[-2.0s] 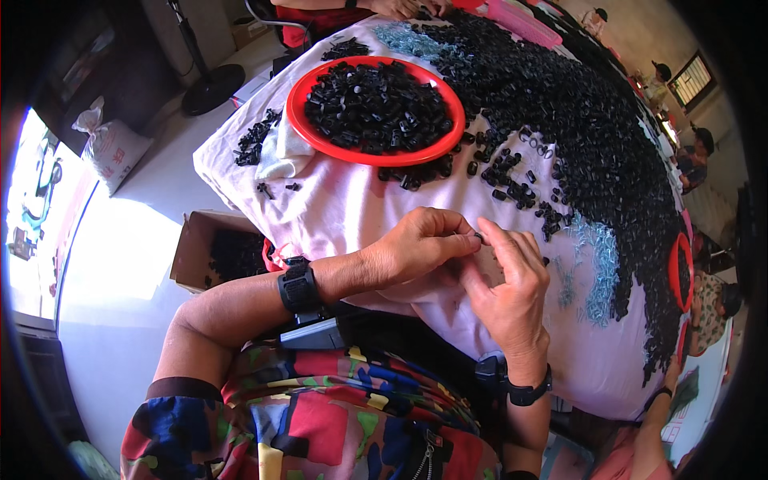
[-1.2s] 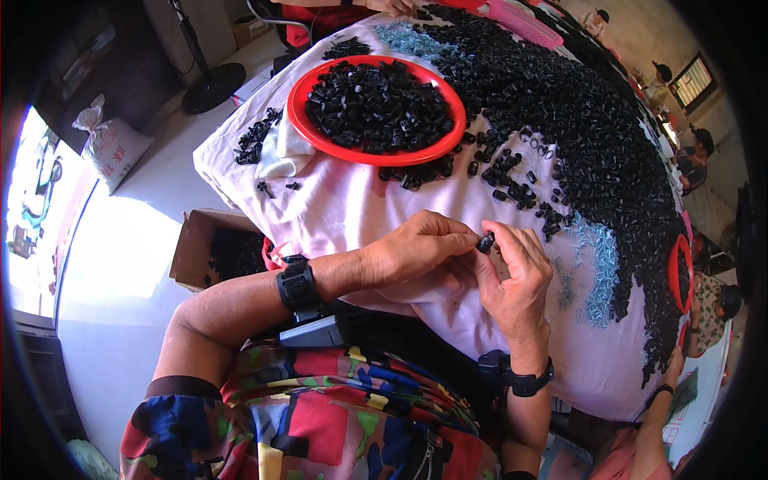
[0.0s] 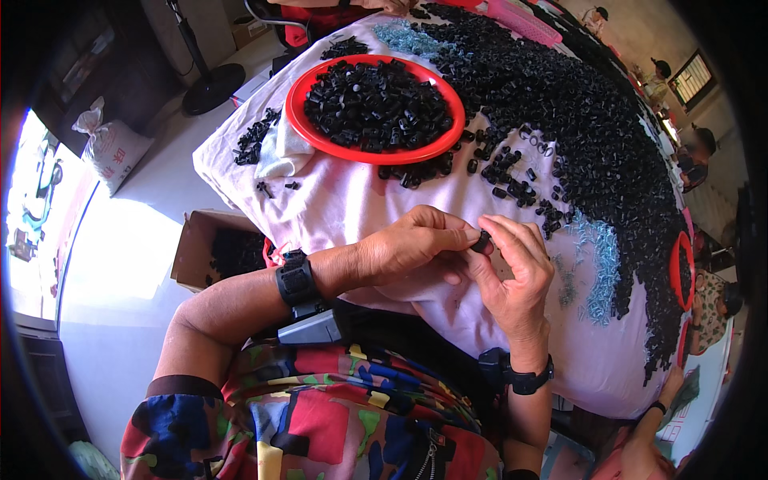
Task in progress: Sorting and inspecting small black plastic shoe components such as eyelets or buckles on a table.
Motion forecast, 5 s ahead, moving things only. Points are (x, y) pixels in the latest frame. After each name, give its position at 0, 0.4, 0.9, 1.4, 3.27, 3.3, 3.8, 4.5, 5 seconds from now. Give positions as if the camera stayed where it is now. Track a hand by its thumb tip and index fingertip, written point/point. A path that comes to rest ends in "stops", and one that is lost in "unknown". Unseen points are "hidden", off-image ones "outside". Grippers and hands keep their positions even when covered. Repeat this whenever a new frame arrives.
left hand: (473, 229)/(483, 251) (474, 237)/(486, 255) (478, 242)/(477, 250) (481, 240)/(487, 256) (486, 220)/(494, 209) (487, 220)/(495, 210) (484, 218)/(490, 205) (481, 236)/(491, 220) (489, 223)/(501, 208)
right hand: (476, 249)/(487, 218) (475, 250)/(485, 223) (476, 256)/(481, 218) (477, 252)/(486, 217) (540, 237)/(544, 224) (543, 237)/(547, 224) (544, 250)/(543, 231) (541, 291)/(550, 287) (544, 262)/(541, 252)

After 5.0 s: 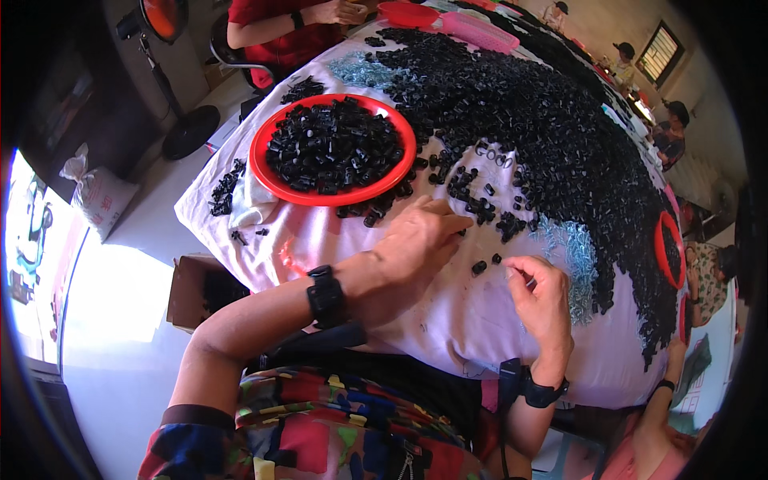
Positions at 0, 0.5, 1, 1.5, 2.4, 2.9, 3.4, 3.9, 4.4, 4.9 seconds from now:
small black plastic component: (461, 233) (451, 236) (447, 265) (440, 268) (431, 257) (431, 262) (432, 267) (429, 272) (430, 272) (431, 259)
tiny light blue pin: (505, 264) (482, 260) (449, 266) (444, 268) (443, 256) (440, 263) (438, 267) (432, 272) hidden hidden
left hand: (451, 244)/(463, 227) (448, 245)/(448, 223) (437, 266)/(451, 259) (432, 270)/(449, 267) (423, 264)/(435, 260) (429, 272)/(437, 264) (428, 274)/(435, 261) (426, 280)/(430, 269) (425, 285)/(426, 269) (430, 267)/(430, 265)
right hand: (512, 272)/(508, 262) (489, 265)/(488, 254) (453, 268)/(451, 253) (457, 271)/(446, 258) (451, 261)/(450, 250) (448, 266)/(442, 248) (446, 269)/(440, 252) (445, 276)/(439, 264) (444, 277)/(440, 268) (436, 280)/(432, 248)

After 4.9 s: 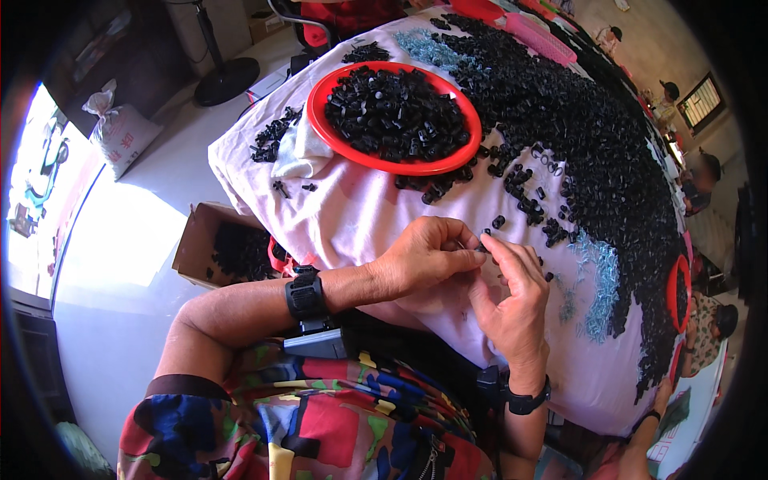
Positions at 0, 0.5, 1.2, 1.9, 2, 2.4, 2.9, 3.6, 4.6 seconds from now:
small black plastic component: (481, 250) (484, 255) (487, 262) (485, 258) (485, 260) (489, 260) (384, 75) hidden hidden
left hand: (478, 258)/(476, 256) (486, 257)/(484, 263) (481, 262)/(483, 271) (484, 268)/(483, 267) (488, 257)/(485, 263) (486, 257)/(483, 273) (376, 72)/(391, 80) (480, 252)/(490, 234) (492, 269)/(499, 253)
right hand: (482, 272)/(488, 239) (475, 273)/(486, 232) (480, 267)/(489, 241) (480, 271)/(488, 236) (479, 269)/(488, 236) (476, 270)/(489, 238) (549, 268)/(553, 261) (563, 286)/(566, 283) (546, 280)/(544, 279)

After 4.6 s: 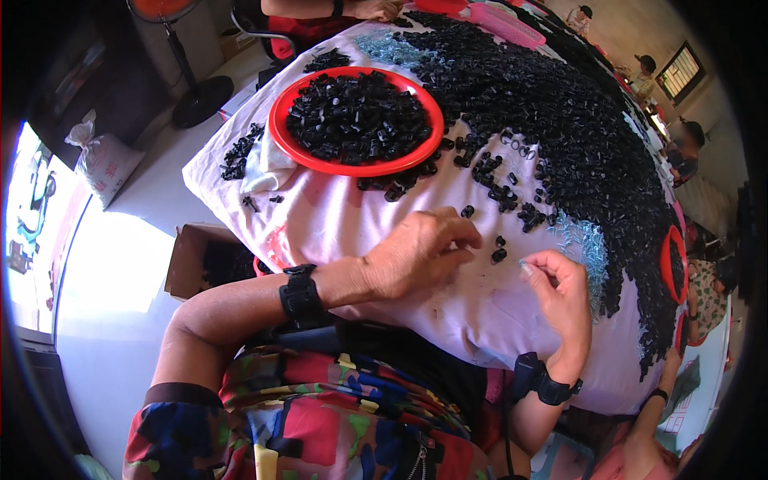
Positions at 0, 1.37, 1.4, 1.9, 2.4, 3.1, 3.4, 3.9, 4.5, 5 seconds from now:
tiny light blue pin: (524, 264) (484, 252) (492, 251) (471, 260) (484, 247) (479, 247) (471, 248) (467, 249) hidden hidden
left hand: (464, 261)/(471, 244) (467, 265)/(461, 257) (464, 260)/(458, 253) (466, 260)/(459, 263) (444, 252)/(450, 236) (462, 249)/(464, 246) (460, 242)/(465, 242) (458, 237)/(468, 238) (457, 234)/(466, 243) (453, 227)/(464, 238)
right hand: (525, 266)/(523, 265) (491, 259)/(492, 259) (498, 260)/(499, 261) (476, 262)/(475, 249) (490, 249)/(487, 237) (486, 251)/(486, 238) (479, 252)/(480, 241) (478, 253)/(479, 240) (480, 254)/(475, 238) (485, 251)/(482, 230)

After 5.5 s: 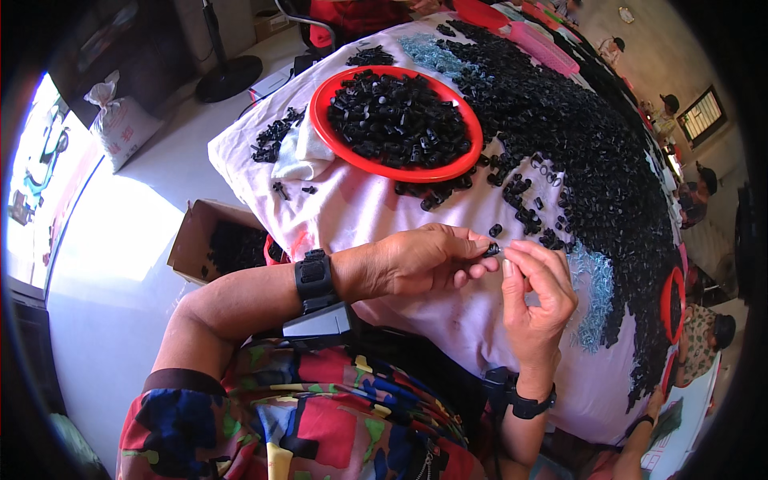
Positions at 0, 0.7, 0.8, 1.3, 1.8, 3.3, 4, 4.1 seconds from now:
small black plastic component: (492, 250) (493, 253) (491, 251) (482, 230) (482, 240) (492, 259) (490, 264) (490, 265)
left hand: (481, 242)/(492, 251) (484, 244)/(494, 253) (483, 240)/(492, 249) (473, 224)/(479, 232) (474, 233)/(480, 241) (484, 254)/(493, 259) (485, 268)/(490, 264) (485, 269)/(490, 264)
right hand: (509, 264)/(509, 247) (509, 256)/(507, 243) (508, 257)/(504, 243) (501, 241)/(497, 224) (530, 265)/(534, 261) (512, 267)/(514, 248) (504, 271)/(505, 259) (504, 272)/(505, 260)

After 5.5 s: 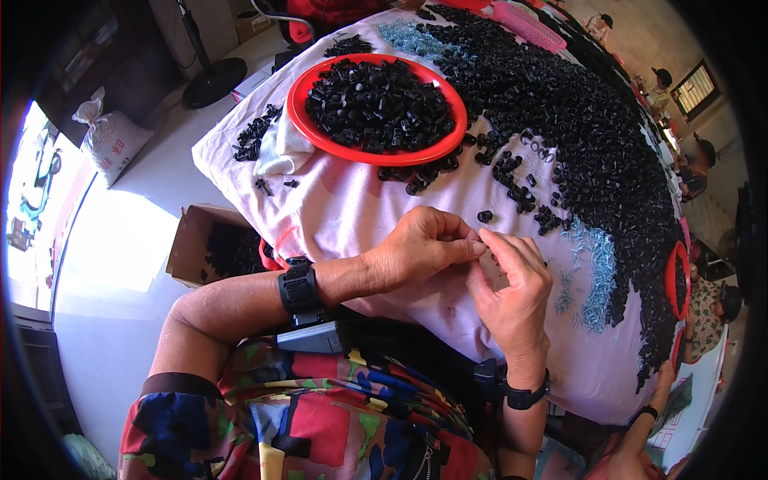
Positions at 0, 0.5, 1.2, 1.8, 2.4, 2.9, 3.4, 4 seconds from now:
left hand: (477, 250)/(476, 251) (479, 244)/(477, 252) (479, 241)/(485, 266) (481, 244)/(491, 261) (481, 237)/(485, 258) (417, 111)/(435, 128) (467, 164)/(473, 169) (484, 235)/(494, 221)
right hand: (478, 264)/(486, 231) (468, 259)/(483, 223) (480, 257)/(491, 228) (481, 258)/(496, 218) (486, 254)/(491, 226) (538, 243)/(547, 227) (549, 261)/(550, 254) (528, 277)/(530, 272)

